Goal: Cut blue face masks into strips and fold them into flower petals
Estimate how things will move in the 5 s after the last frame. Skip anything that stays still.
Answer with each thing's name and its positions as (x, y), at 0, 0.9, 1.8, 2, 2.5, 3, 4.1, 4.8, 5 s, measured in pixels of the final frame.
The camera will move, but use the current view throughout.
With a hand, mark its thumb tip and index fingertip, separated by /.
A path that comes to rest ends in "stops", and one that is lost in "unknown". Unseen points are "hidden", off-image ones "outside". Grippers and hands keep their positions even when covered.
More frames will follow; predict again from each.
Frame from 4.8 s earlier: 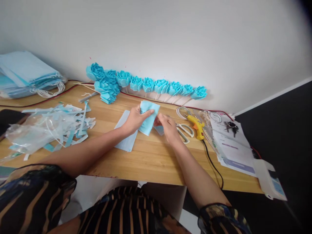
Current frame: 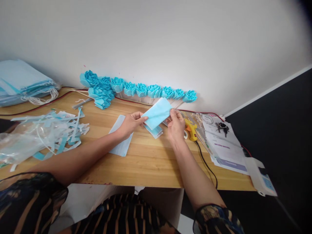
light blue face mask piece: (157, 113) (151, 110) (150, 114) (151, 113) (153, 115) (153, 115) (150, 112) (149, 118) (149, 126)
left hand: (150, 117)/(146, 120) (140, 103)/(140, 107) (143, 110)/(142, 112) (143, 109)/(140, 114) (146, 114)/(141, 116) (144, 114)/(143, 114) (142, 109)/(140, 110) (145, 108)/(142, 113) (149, 116)/(147, 121)
right hand: (171, 108)/(171, 113) (161, 114)/(160, 112) (160, 113)/(166, 103) (163, 112)/(166, 104) (166, 110)/(166, 106) (166, 111)/(165, 106) (160, 112)/(161, 121) (164, 111)/(159, 110) (151, 118)/(149, 121)

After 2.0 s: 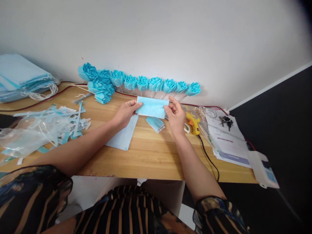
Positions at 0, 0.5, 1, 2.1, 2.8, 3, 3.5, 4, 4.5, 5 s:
light blue face mask piece: (152, 107) (155, 109) (155, 109) (151, 106) (150, 113) (151, 120) (147, 112) (150, 120) (147, 108) (148, 110)
left hand: (144, 103)/(141, 108) (147, 108)/(143, 110) (146, 108)/(144, 108) (144, 103)/(141, 104) (146, 102)/(143, 108) (151, 110)/(148, 115) (142, 97)/(139, 102) (148, 107)/(146, 110) (139, 96)/(136, 101) (138, 100)/(137, 98)
right hand: (165, 106)/(168, 97) (168, 104)/(168, 99) (168, 105)/(167, 100) (162, 105)/(163, 115) (166, 105)/(161, 104) (153, 112)/(151, 115) (160, 109)/(159, 114) (149, 119)/(154, 123) (160, 108)/(160, 116) (160, 108)/(162, 102)

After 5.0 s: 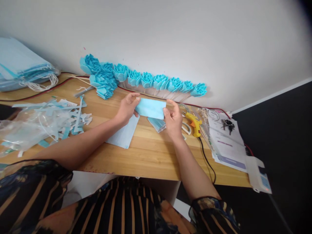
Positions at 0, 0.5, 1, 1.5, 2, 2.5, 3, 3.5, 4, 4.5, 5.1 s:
light blue face mask piece: (151, 109) (151, 108) (159, 104) (159, 106) (160, 109) (159, 113) (158, 114) (157, 100) (155, 100) (155, 115) (152, 108)
left hand: (141, 98)/(140, 96) (143, 99)/(147, 101) (151, 109)/(149, 106) (150, 104)/(140, 113) (152, 109)/(143, 115) (151, 110)/(153, 110) (163, 109)/(161, 110) (162, 88)/(158, 94) (155, 92)/(150, 100) (162, 110)/(158, 109) (159, 103)/(153, 105)
right hand: (164, 108)/(166, 102) (165, 112)/(163, 105) (169, 106)/(168, 112) (171, 105)/(170, 112) (175, 104)/(173, 109) (172, 106)/(171, 109) (163, 109)/(164, 103) (152, 114)/(156, 120) (154, 112)/(151, 115) (165, 107)/(162, 111) (158, 110)/(156, 117)

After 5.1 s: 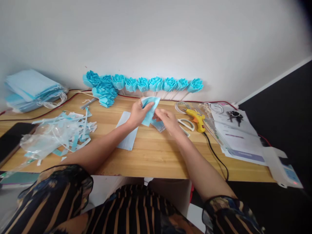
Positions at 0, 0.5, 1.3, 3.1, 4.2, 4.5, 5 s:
light blue face mask piece: (150, 109) (147, 106) (152, 111) hidden (134, 100) (135, 99) (132, 98)
white-handled scissors: (183, 125) (183, 125) (183, 125) (158, 133) (143, 132) (141, 127) (140, 123)
left hand: (155, 103)/(150, 106) (148, 101)/(147, 102) (153, 104)/(152, 107) unknown
right hand: (155, 109)/(155, 117) (144, 120)/(151, 126) (159, 107)/(158, 117) (162, 126)/(150, 125) (145, 126)/(137, 128) (141, 121)/(136, 124) (142, 115)/(135, 120)

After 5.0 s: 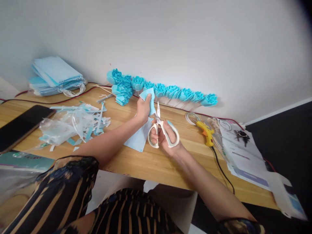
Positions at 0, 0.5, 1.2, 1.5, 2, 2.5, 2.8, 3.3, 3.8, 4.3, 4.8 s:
light blue face mask piece: (149, 101) (150, 102) (149, 101) (149, 101) (148, 101) (149, 101) (153, 103) stops
left hand: (150, 94)/(151, 94) (152, 95)/(152, 97) (150, 94)/(151, 95) (150, 93)/(151, 95) (150, 93)/(150, 94) (150, 94)/(150, 94) (155, 95)/(154, 99) stops

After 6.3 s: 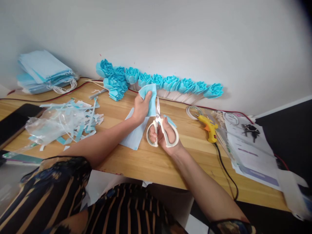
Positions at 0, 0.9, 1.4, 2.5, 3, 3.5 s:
white-handled scissors: (159, 124) (165, 121) stops
left hand: (152, 90)/(152, 93) (160, 99)/(161, 96) (160, 102)/(157, 97) (161, 106)/(161, 98) (160, 107)/(158, 99) (159, 102)/(158, 99)
right hand: (165, 116)/(154, 124) (168, 115)/(161, 120) (169, 113)/(159, 117) (171, 113)/(161, 113) (169, 115)/(160, 108) (167, 115)/(161, 104)

